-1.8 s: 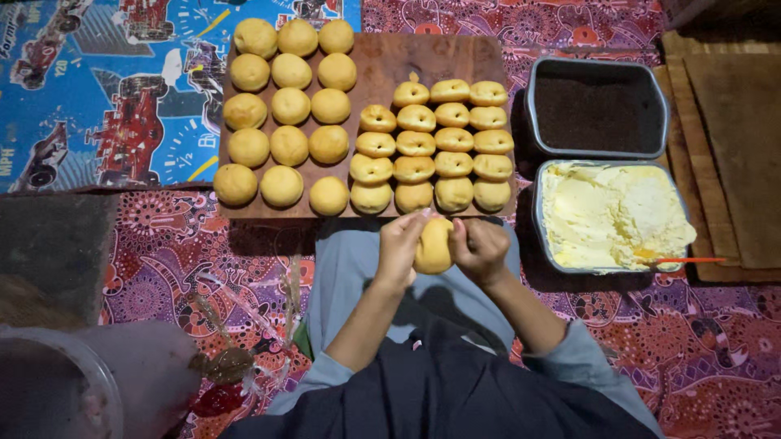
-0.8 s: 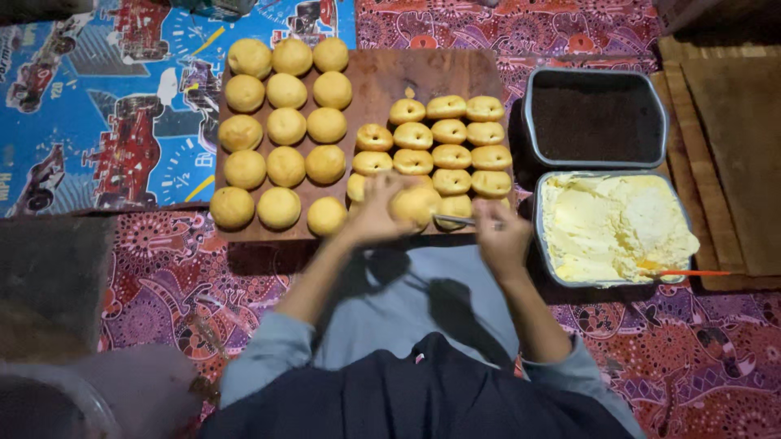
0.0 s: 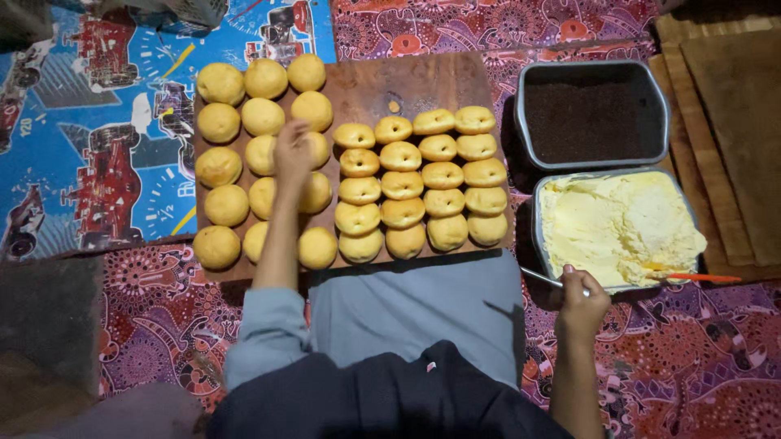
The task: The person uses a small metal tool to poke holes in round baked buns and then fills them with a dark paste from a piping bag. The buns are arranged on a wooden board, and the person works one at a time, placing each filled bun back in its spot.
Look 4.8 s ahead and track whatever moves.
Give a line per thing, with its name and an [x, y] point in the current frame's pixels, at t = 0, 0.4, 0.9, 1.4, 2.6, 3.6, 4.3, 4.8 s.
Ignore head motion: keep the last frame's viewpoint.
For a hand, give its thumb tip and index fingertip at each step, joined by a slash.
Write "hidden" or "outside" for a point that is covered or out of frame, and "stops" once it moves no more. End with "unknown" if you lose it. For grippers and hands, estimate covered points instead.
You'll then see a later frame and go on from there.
small metal poking tool: [552, 282] [554, 308] [494, 313] [465, 328] [368, 388] [374, 321] [481, 322] [481, 338]
reddish-brown wooden board: [350, 161] [350, 170] [370, 161] [357, 174] stops
round golden bun: [316, 248] [316, 248] [316, 248] [316, 248] [331, 394] [347, 337] [326, 265] [327, 268]
round golden bun: [314, 193] [314, 193] [314, 193] [314, 193] [314, 193] [314, 193] [314, 193] [326, 204]
left hand: [304, 142]/[303, 125] [201, 193]/[202, 208] [229, 200]/[225, 200] [282, 233]/[260, 219] [349, 360]/[358, 350] [365, 330]/[361, 305] [326, 281]/[344, 253] [329, 223]/[307, 188]
right hand: [569, 267]/[559, 280] [572, 297]/[562, 310] [510, 299]/[502, 310] [480, 312]/[475, 331] [352, 373]/[359, 378] [362, 307]/[374, 318] [491, 308]/[493, 316] [490, 323]/[488, 336]

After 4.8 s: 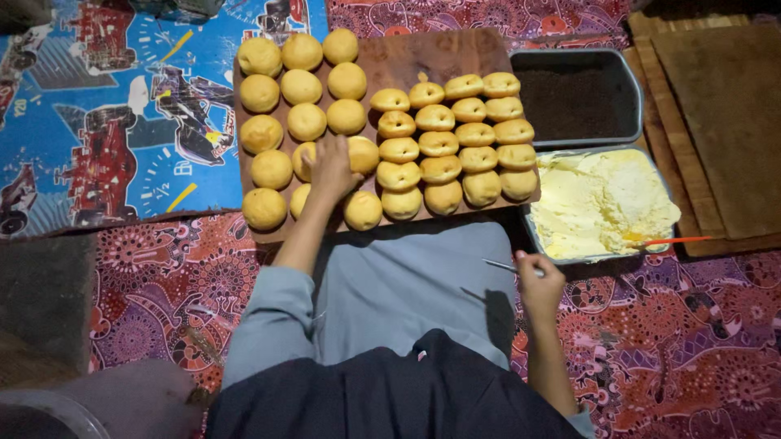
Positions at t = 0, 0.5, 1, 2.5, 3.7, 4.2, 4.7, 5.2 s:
small metal poking tool: [511, 268] [424, 256] [428, 276] [443, 223] [457, 239] [430, 245] [462, 247] [438, 214]
round golden bun: [359, 155] [371, 244] [397, 271] [389, 214] hidden [358, 186] stops
round golden bun: [345, 117] [345, 117] [345, 117] [345, 117] [364, 168] [400, 226] [429, 251] [402, 208]
left hand: [360, 175]/[340, 140] [341, 226]/[354, 220] [393, 245]/[403, 243] [392, 234]/[388, 193] [353, 152]/[351, 141] [394, 209]/[396, 200] [429, 224]/[434, 222] [407, 233]/[407, 186]
right hand: [520, 253]/[517, 266] [433, 255]/[435, 253] [415, 260]/[419, 266] [439, 212]/[441, 215] [466, 240]/[466, 238] [436, 239]/[443, 243] [447, 233]/[451, 242] [446, 195]/[449, 205]

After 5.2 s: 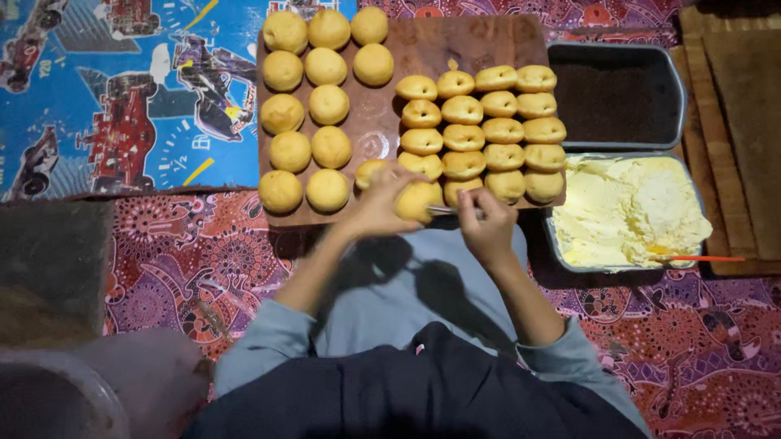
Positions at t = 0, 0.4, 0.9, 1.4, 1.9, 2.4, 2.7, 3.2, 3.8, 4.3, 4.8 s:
small metal poking tool: [454, 211] [517, 200] [506, 207] [448, 192] [451, 243] [442, 231] [437, 215] [515, 173] [543, 202] [454, 154] [471, 222]
round golden bun: [416, 201] [382, 142] [377, 147] stops
round golden bun: [372, 65] [372, 65] [366, 49] [396, 179] [411, 245] [414, 246] [410, 228] [380, 116] stops
round golden bun: [369, 27] [369, 27] [369, 27] [369, 27] [369, 27] [369, 27] [369, 27] [369, 27] [366, 12] [401, 142] [435, 224]
left hand: [420, 227]/[423, 178] [376, 153]/[392, 128] [370, 59]/[349, 40] [376, 157]/[387, 150] [409, 219]/[419, 215] [410, 217]/[420, 214] [423, 212]/[415, 193] [375, 128]/[389, 102] [377, 24]/outside [377, 119]/[389, 116] [442, 201]/[448, 195]
right hand: [464, 192]/[466, 202] [535, 183]/[528, 198] [521, 190]/[515, 203] [454, 189]/[457, 190] [435, 228]/[438, 237] [425, 221]/[430, 232] [427, 200]/[433, 208] [534, 155]/[529, 167] [561, 189]/[554, 199] [462, 153]/[462, 155] [460, 205]/[462, 220]

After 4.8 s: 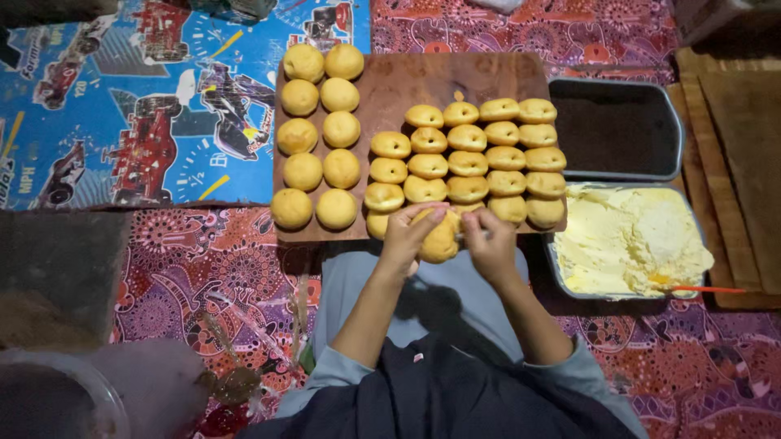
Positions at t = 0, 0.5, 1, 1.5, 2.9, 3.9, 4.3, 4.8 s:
small metal poking tool: [471, 235] [481, 206] [491, 176] [502, 217] [420, 283] [444, 252] [501, 283] [426, 310]
round golden bun: [437, 235] [437, 226] [384, 116] stops
round golden bun: [337, 209] [337, 209] [337, 209] [334, 202] [395, 295] [354, 221] [347, 216] [347, 216]
round golden bun: [342, 168] [342, 168] [342, 168] [342, 168] [342, 168] [342, 168] [341, 166] [357, 250]
left hand: [444, 215]/[450, 209] [439, 207]/[438, 197] [389, 128]/[390, 105] [328, 166]/[323, 160] [389, 270]/[394, 261] [350, 234]/[367, 204] [344, 173]/[327, 153] [353, 254]/[353, 229]
right hand: [461, 219]/[462, 233] [456, 202]/[458, 211] [506, 158]/[504, 170] [516, 204]/[510, 211] [403, 270]/[412, 277] [446, 234]/[448, 239] [512, 265]/[510, 282] [427, 293]/[434, 301]

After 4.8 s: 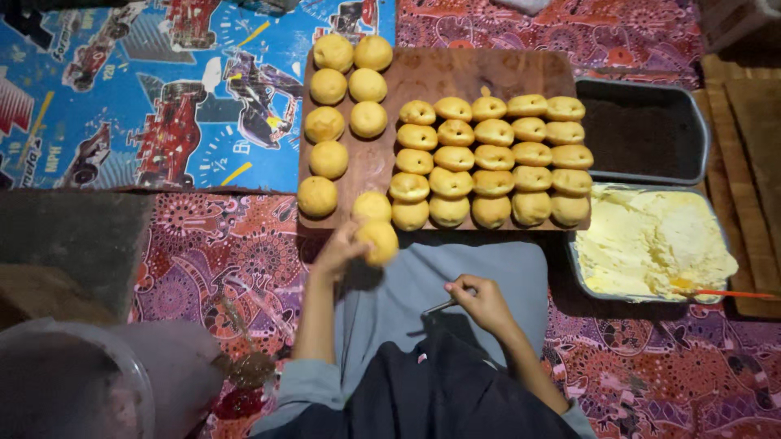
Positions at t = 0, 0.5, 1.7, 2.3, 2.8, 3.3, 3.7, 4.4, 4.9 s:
small metal poking tool: [445, 304] [469, 303] hidden [445, 244] [548, 254] [503, 235] [462, 247] [446, 229] [435, 217]
round golden bun: [376, 243] [380, 258] [431, 276] [416, 244] [371, 181] [368, 186] stops
round golden bun: [369, 119] [369, 119] [369, 119] [369, 119] [369, 119] [383, 138] [419, 237] [435, 262] [414, 227]
left hand: [374, 245]/[374, 221] [379, 263]/[379, 238] [423, 250]/[429, 249] [418, 270]/[413, 223] [374, 175]/[381, 158] [386, 143]/[370, 121] [410, 216]/[420, 210] [430, 240]/[434, 235] [432, 243]/[417, 207]
right hand: [448, 286]/[453, 296] [462, 295]/[465, 303] [450, 249]/[454, 260] [439, 229]/[443, 231] [565, 238]/[558, 250] [514, 226]/[511, 231] [467, 235]/[468, 237] [454, 236]/[459, 245] [425, 204]/[432, 209]

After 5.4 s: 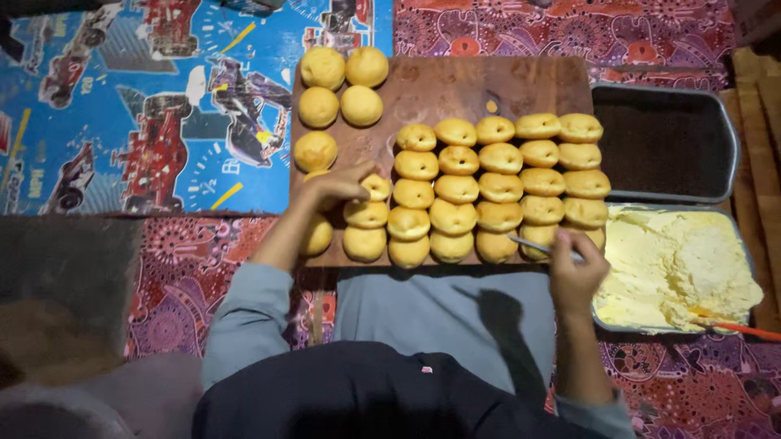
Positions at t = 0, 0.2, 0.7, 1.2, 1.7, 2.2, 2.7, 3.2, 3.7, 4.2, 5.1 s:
small metal poking tool: [543, 249] [576, 270] [482, 247] [466, 320] [461, 287] [456, 258] [534, 224] [542, 242] [535, 262] [557, 288] [502, 360]
round golden bun: [361, 105] [364, 107] [394, 184] [432, 301] [443, 294] [426, 263] [370, 163] [372, 154] stops
round golden bun: [366, 67] [366, 67] [366, 67] [366, 67] [366, 67] [366, 67] [366, 67] [370, 66] [394, 96] [388, 87] [459, 339]
left hand: [365, 194]/[381, 177] [362, 109]/[356, 96] [382, 172]/[380, 160] [432, 280]/[432, 272] [432, 274]/[436, 265] [449, 279]/[427, 246] [358, 175]/[380, 154] [379, 82]/[361, 46] [397, 118]/[371, 93] [365, 83]/[369, 78] [481, 329]/[483, 311]
right hand: [562, 232]/[558, 232] [594, 254]/[585, 268] [492, 249]/[494, 247] [452, 299]/[460, 306] [461, 279]/[469, 292] [440, 241]/[446, 252] [553, 202]/[548, 214] [559, 223]/[551, 239] [553, 244]/[547, 262] [577, 269]/[568, 286] [486, 340]/[493, 344]

